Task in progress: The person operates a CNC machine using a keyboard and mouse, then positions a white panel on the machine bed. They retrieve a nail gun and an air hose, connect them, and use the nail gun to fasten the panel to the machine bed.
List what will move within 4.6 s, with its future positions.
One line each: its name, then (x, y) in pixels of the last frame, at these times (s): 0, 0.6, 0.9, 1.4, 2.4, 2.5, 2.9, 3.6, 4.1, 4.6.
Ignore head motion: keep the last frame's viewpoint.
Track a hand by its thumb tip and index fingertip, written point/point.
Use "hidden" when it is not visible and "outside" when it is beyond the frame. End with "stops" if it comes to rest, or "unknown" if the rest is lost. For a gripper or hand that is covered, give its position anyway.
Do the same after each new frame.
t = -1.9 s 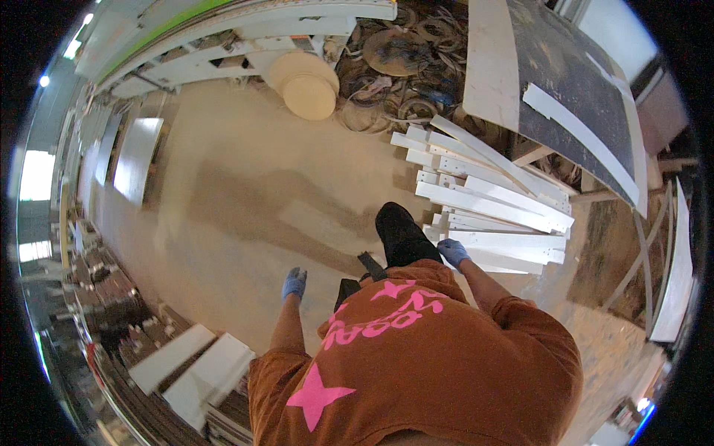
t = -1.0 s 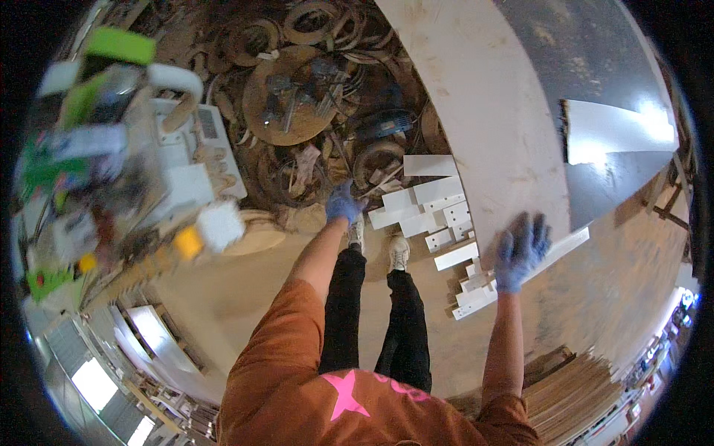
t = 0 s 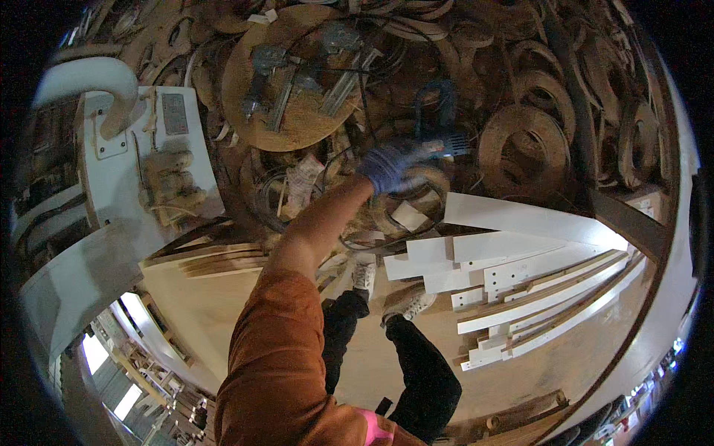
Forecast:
grey pneumatic nail gun: (345, 67) (334, 87) (329, 155) (383, 402) outside outside outside hidden outside outside
left hand: (419, 164)/(423, 141) (351, 134)/(331, 107) (345, 199)/(327, 180) (363, 414)/(371, 382) outside outside outside unknown
right hand: (563, 413)/(598, 391) (565, 400)/(600, 373) (578, 423)/(609, 392) (557, 415)/(591, 400) outside outside outside outside outside outside

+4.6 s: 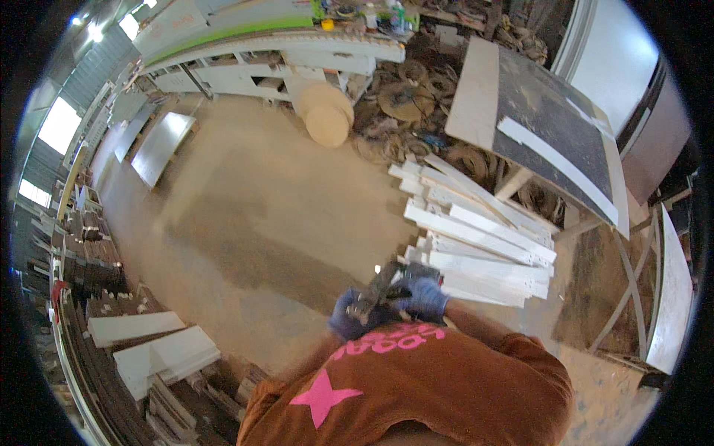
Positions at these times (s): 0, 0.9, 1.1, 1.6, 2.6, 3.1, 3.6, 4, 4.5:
grey pneumatic nail gun: (386, 290) (284, 94) (281, 76) (298, 33) (310, 30) (312, 31) (314, 28) (314, 31) (313, 24)
left hand: (357, 288)/(378, 288) (279, 97)/(288, 96) (270, 80)/(280, 79) (282, 36)/(291, 37) (295, 31)/(303, 36) (298, 32)/(306, 35) (299, 31)/(307, 34) (301, 32)/(309, 35) (300, 27)/(311, 29)
right hand: (389, 304)/(391, 289) (286, 103)/(290, 92) (311, 59)/(316, 47) outside outside outside outside outside outside

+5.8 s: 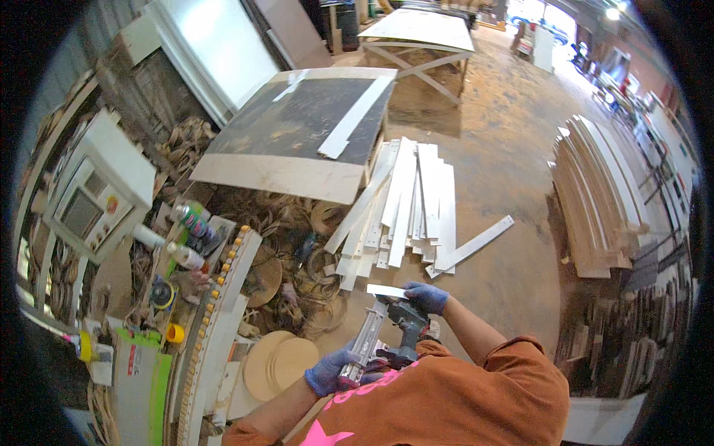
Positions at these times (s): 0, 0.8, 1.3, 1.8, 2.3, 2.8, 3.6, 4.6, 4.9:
grey pneumatic nail gun: (387, 332) (546, 281) (559, 218) (565, 175) (570, 131) (543, 94) (539, 71) (530, 55) (535, 55)
silver strip of nails: (387, 291) (549, 278) (560, 208) (563, 176) (566, 135) (541, 105) (542, 88) (531, 68) (536, 65)
left hand: (360, 358)/(377, 341) (538, 285)/(534, 290) (554, 221)/(546, 223) (558, 170)/(551, 180) (570, 129)/(562, 136) (541, 89)/(538, 98) (538, 66)/(539, 75) (524, 49)/(527, 57) (530, 48)/(533, 57)
right hand: (405, 293)/(400, 291) (550, 287)/(549, 280) (562, 215)/(555, 212) (563, 175)/(563, 175) (566, 131)/(566, 132) (542, 105)/(543, 106) (544, 87)/(542, 87) (532, 66)/(532, 69) (536, 64)/(538, 67)

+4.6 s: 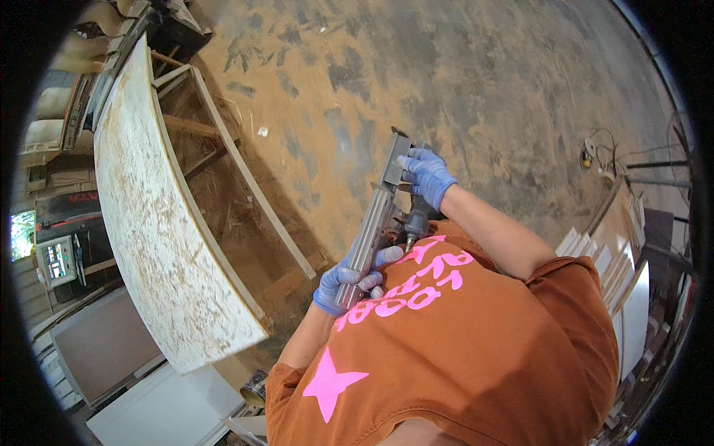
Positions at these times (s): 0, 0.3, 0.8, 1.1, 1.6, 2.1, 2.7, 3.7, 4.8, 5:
grey pneumatic nail gun: (386, 212) (382, 107) (317, 33) (284, 23) outside outside outside outside outside outside
silver strip of nails: (396, 162) (391, 86) (338, 34) (299, 13) outside hidden hidden hidden hidden hidden
left hand: (353, 278)/(383, 233) (349, 163)/(383, 136) (282, 66)/(318, 54) (239, 38)/(273, 29) outside outside outside outside outside outside
right hand: (398, 160)/(403, 153) (389, 84)/(399, 82) (335, 35)/(347, 29) (297, 19)/(307, 12) outside outside outside outside outside outside

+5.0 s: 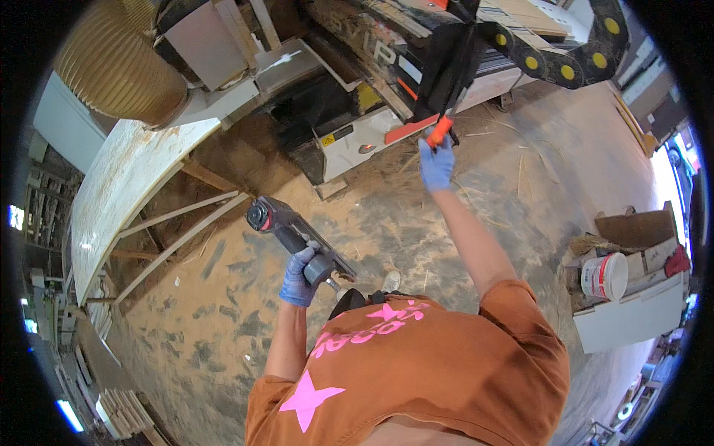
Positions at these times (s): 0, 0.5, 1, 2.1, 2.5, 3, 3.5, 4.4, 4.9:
grey pneumatic nail gun: (296, 237) (261, 220) (244, 249) (157, 274) (120, 239) (124, 179) (118, 162) (104, 175) (98, 181)
orange air blow gun: (441, 132) (446, 217) (334, 244) (190, 257) (147, 231) (147, 174) (139, 156) stops
thin air hose with metal coupler: hidden (422, 279) (354, 314) (211, 251) (160, 230) (150, 173) (135, 164) (114, 179) (105, 187)
left hand: (308, 249)/(315, 244) (276, 240)/(275, 221) (265, 282)/(266, 251) (163, 265)/(164, 261) (124, 234)/(126, 231) (127, 170)/(131, 169) (122, 156)/(125, 157) (106, 167)/(109, 170) (102, 174)/(103, 177)
right hand: (421, 142)/(429, 133) (437, 253)/(426, 226) (325, 276)/(329, 268) (201, 252)/(215, 256) (154, 229)/(163, 234) (148, 165)/(151, 170) (134, 165)/(137, 164) (112, 183)/(115, 178) (105, 190)/(105, 183)

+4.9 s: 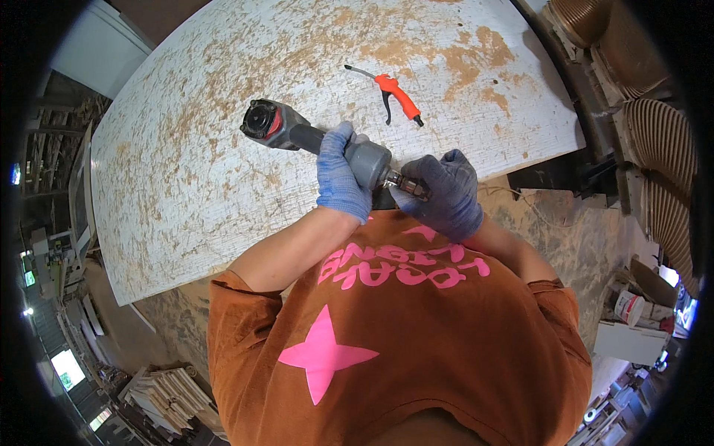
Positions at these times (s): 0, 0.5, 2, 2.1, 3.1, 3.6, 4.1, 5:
grey pneumatic nail gun: (312, 139) (314, 151) (246, 299) (232, 304) (120, 272) (115, 270) (113, 260) (97, 179)
thin air hose with metal coupler: (408, 186) (415, 191) (298, 321) (283, 326) (134, 277) (126, 286) (122, 286) (92, 223)
left hand: (346, 124)/(350, 134) (343, 135)/(349, 146) (270, 344)/(263, 337) (263, 348)/(257, 342) (207, 374)/(212, 373) (147, 333)/(149, 331) (141, 315)/(142, 315) (101, 196)/(102, 194)
right hand: (394, 192)/(409, 175) (391, 197)/(409, 187) (248, 311)/(238, 289) (235, 317)/(223, 295) (121, 278)/(122, 272) (116, 276)/(118, 269) (113, 265)/(115, 260) (95, 184)/(99, 180)

